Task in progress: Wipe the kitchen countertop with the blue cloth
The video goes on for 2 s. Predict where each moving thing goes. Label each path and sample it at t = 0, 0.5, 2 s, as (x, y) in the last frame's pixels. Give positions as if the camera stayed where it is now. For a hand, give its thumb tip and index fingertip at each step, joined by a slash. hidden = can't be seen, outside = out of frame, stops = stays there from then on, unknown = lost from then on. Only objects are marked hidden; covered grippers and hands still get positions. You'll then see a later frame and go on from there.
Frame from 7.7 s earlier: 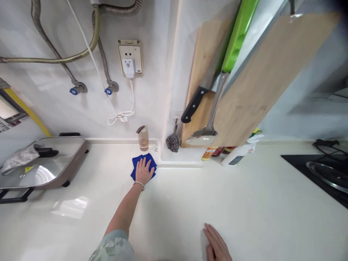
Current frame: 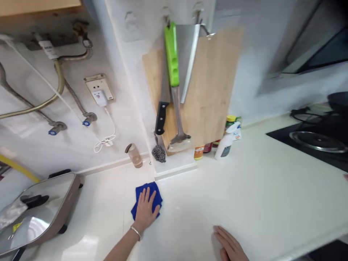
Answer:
blue cloth: (147, 201) (198, 219) (146, 214)
left hand: (157, 206)/(155, 192) (211, 235)/(211, 214) (158, 212)/(151, 201)

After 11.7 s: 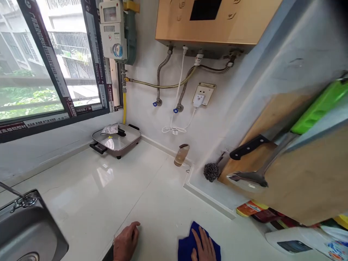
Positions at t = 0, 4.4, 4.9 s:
left hand: (134, 230)/(138, 226) (159, 161)/(159, 154) (163, 157)/(163, 152)

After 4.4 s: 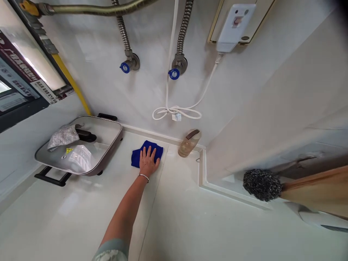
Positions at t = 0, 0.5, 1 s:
blue cloth: (147, 155) (150, 149) (168, 185)
left hand: (158, 159)/(155, 149) (162, 152)/(159, 143) (180, 194)/(179, 180)

